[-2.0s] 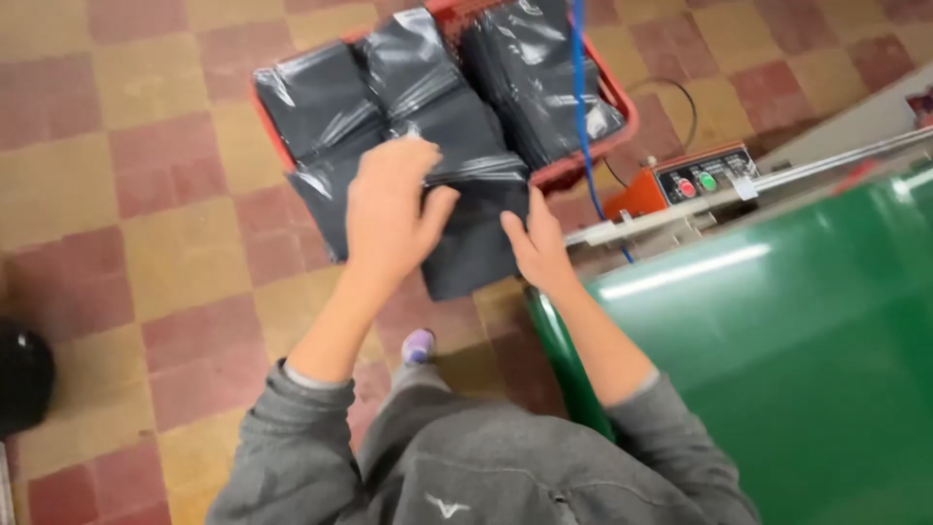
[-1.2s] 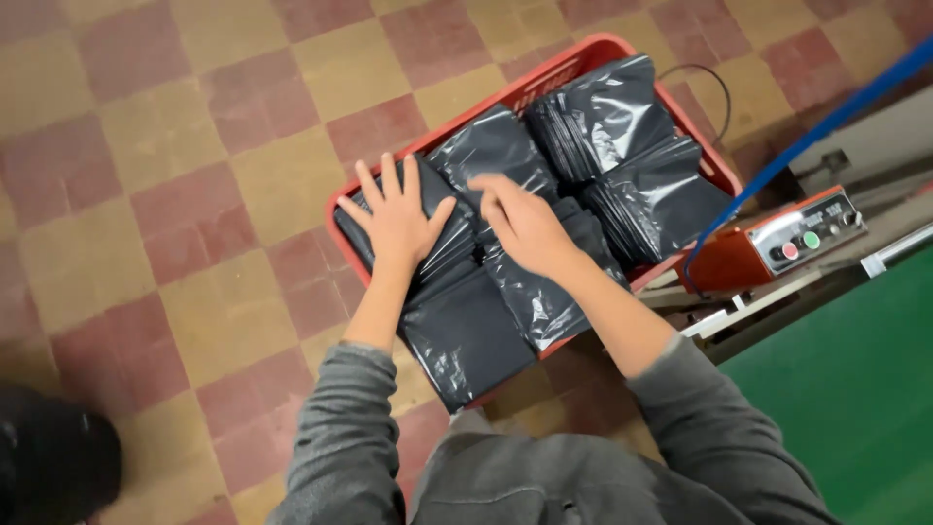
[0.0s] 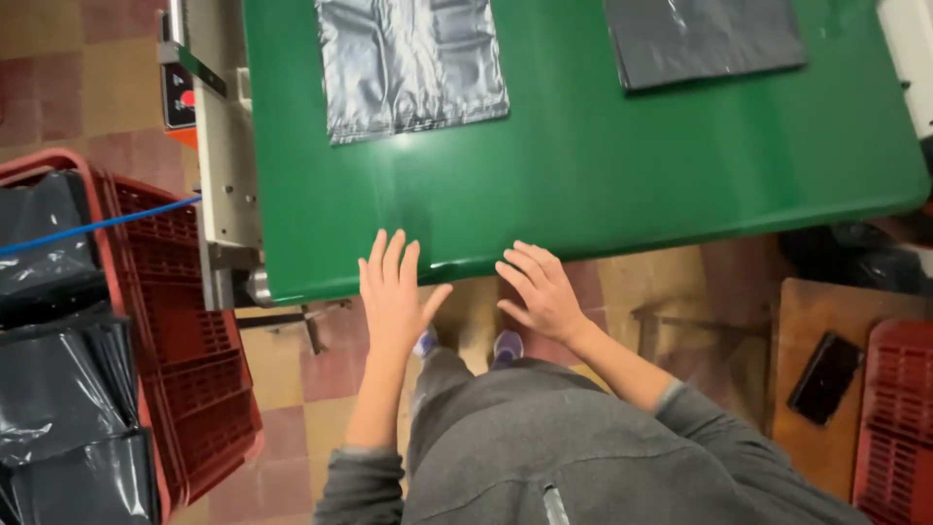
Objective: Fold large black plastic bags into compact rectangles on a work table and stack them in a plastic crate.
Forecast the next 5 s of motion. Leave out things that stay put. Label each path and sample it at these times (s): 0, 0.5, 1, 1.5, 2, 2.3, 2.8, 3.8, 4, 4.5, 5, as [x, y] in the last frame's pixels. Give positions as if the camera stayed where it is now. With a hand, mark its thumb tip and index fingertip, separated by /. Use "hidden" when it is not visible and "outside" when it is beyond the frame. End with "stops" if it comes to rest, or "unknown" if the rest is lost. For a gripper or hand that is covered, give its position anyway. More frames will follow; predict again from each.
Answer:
black plastic bag: [413, 61] [449, 226] [483, 215] [476, 171] [471, 161] [468, 184] [502, 190] [481, 223] [459, 237] stops
black plastic bag: [704, 36] [704, 36] [704, 36] [704, 36] [704, 36] [704, 36] [704, 36] [704, 36] [751, 170] [742, 131] [664, 103]
left hand: [447, 286]/[413, 243] [460, 356]/[457, 311] [425, 359]/[422, 345] [373, 100]/[360, 101] [418, 120]/[447, 117] [321, 168]/[384, 159] [439, 274]/[432, 274] [610, 302]/[608, 249] [674, 329]/[713, 305] [639, 198]/[637, 203] [594, 1]/[577, 9]
right hand: [503, 303]/[499, 266] [552, 342]/[532, 305] [617, 300]/[610, 282] [527, 67]/[530, 44] [518, 60]/[516, 47] [545, 202]/[534, 200] [493, 283]/[475, 250] [653, 339]/[680, 289] [783, 327]/[816, 267] [905, 174]/[899, 157] outside

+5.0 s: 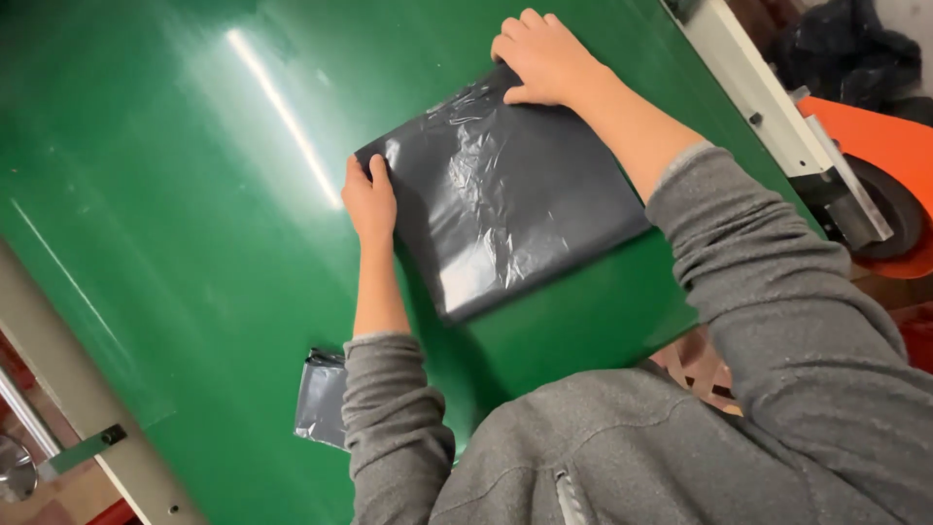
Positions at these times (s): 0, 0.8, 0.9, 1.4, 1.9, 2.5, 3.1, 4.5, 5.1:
black plastic bag: [325, 398] [325, 398] [325, 398] [325, 398] [325, 398] [325, 398] [452, 451] hidden hidden
black plastic bag: [499, 197] [534, 212] [546, 215] [616, 271] [647, 282] [557, 392] [440, 400] outside outside
left hand: [375, 156]/[369, 160] [393, 237]/[442, 216] [429, 249]/[437, 228] [589, 362]/[577, 351] [624, 292]/[589, 286] [526, 495]/[492, 483] [396, 431]/[373, 425] outside outside
right hand: [510, 98]/[502, 59] [611, 227]/[603, 223] [622, 236]/[613, 236] [606, 365]/[591, 342] [692, 317]/[683, 314] [577, 419]/[575, 379] [457, 436]/[462, 401] outside outside

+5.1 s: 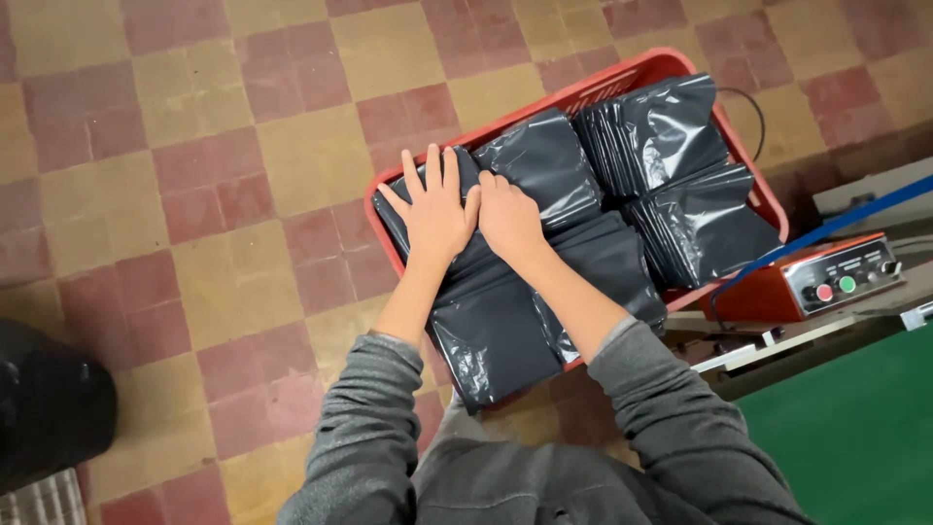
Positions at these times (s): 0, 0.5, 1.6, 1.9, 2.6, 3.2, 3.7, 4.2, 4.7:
black plastic bag: [430, 211] [456, 218] hidden hidden hidden hidden hidden hidden hidden
left hand: [477, 191]/[447, 149] [480, 202]/[436, 158] outside outside outside outside outside outside outside
right hand: [481, 197]/[484, 182] [598, 364]/[600, 346] outside outside outside outside outside outside outside

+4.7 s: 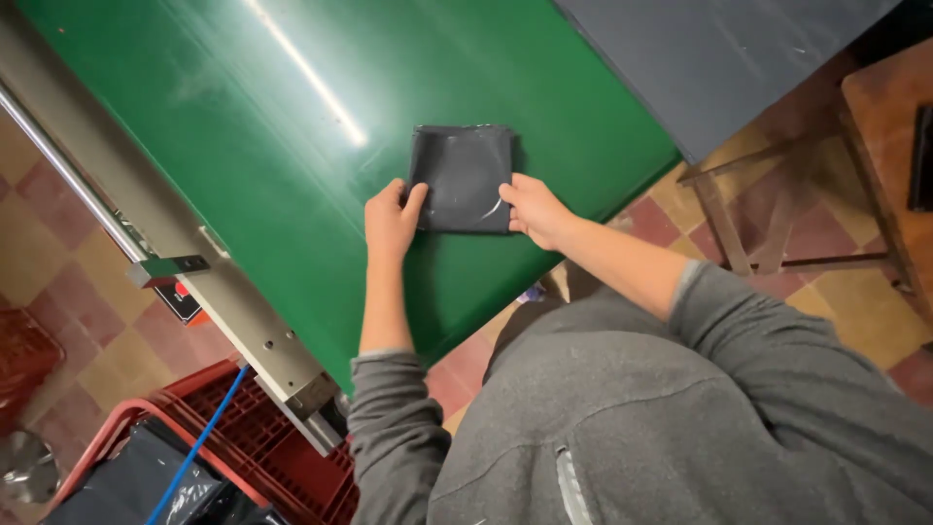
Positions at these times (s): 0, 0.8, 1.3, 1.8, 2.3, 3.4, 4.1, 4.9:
black plastic bag: [462, 179] [427, 255] [427, 255] [427, 255] [427, 255] [427, 255] [427, 255] [552, 311]
black plastic bag: [722, 58] [648, 36] [622, 47] [589, 51] [608, 58] [755, 103] [766, 123] [530, 283]
left hand: [420, 186]/[410, 197] [685, 221]/[689, 185] [503, 77]/[508, 78] [470, 13]/[447, 22] [481, 89]/[528, 51] [722, 81]/[719, 124] [741, 140]/[718, 140] [497, 299]/[478, 301]
right hand: [500, 187]/[495, 191] [815, 150]/[792, 103] outside outside outside [773, 172]/[752, 164] [796, 142]/[797, 120] [560, 314]/[559, 271]

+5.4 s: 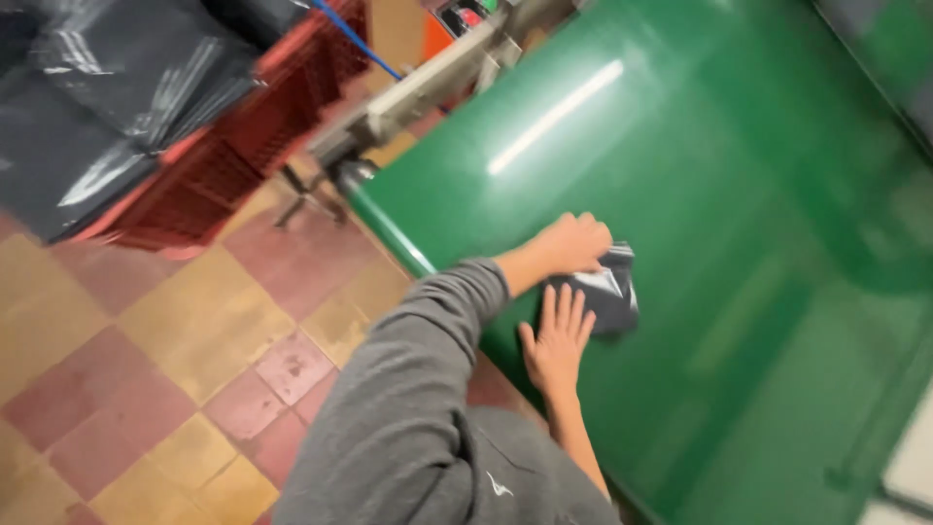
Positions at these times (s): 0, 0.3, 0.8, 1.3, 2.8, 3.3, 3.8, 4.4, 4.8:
black plastic bag: [598, 289] [573, 276] [313, 66] outside hidden hidden hidden hidden hidden
black plastic bag: hidden hidden hidden hidden [740, 196] [630, 251] [655, 267] [659, 255] [674, 246]
left hand: [596, 272]/[597, 246] [582, 252]/[587, 231] [269, 8]/outside outside [562, 298]/[606, 264] [501, 282]/[535, 250] [506, 300]/[514, 294] [705, 156]/[700, 144] [717, 147]/[711, 137]
right hand: [523, 321]/[551, 287] [542, 298]/[570, 260] [369, 63]/[383, 32] outside [567, 329]/[615, 315] [557, 362]/[586, 339] [579, 401]/[586, 397] [758, 265]/[770, 261] [742, 250]/[775, 240]

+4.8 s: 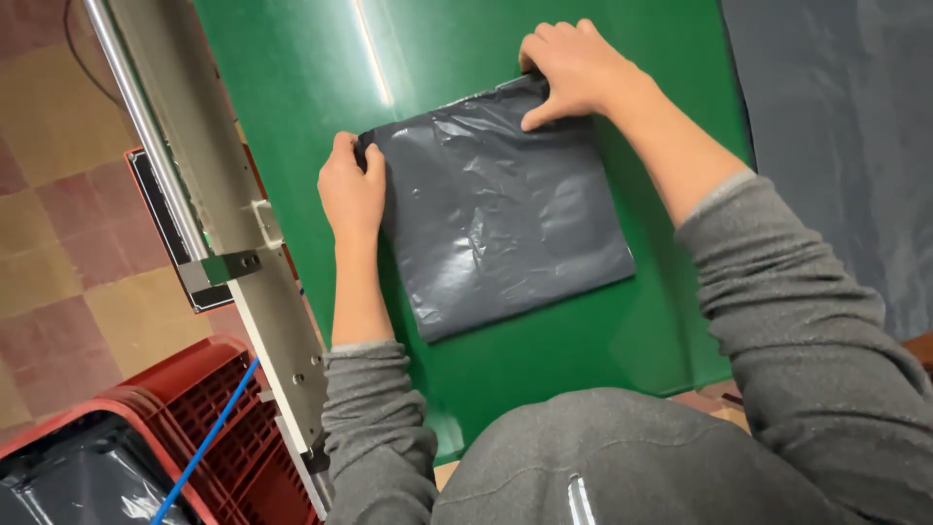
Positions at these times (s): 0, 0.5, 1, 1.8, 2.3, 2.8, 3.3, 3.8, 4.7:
black plastic bag: [496, 209] [487, 224] [494, 258] [535, 305] [557, 290] [497, 324] stops
black plastic bag: [845, 153] [845, 153] [845, 153] [845, 153] [845, 153] [845, 153] [769, 221] [654, 171] [699, 184]
left hand: [373, 145]/[359, 146] [386, 206]/[431, 182] [411, 270]/[369, 251] [480, 369]/[471, 360] [514, 288]/[497, 295] [746, 444]/[777, 392] [761, 405]/[755, 391] [597, 105]/[592, 110] [679, 172]/[699, 151]
right hand: [529, 124]/[532, 68] [526, 144]/[527, 132] [564, 300]/[565, 273] [524, 395]/[512, 356] [582, 311]/[573, 312] [835, 432]/[856, 367] [927, 365]/[919, 351] [755, 67]/[759, 52] [813, 110]/[821, 106]

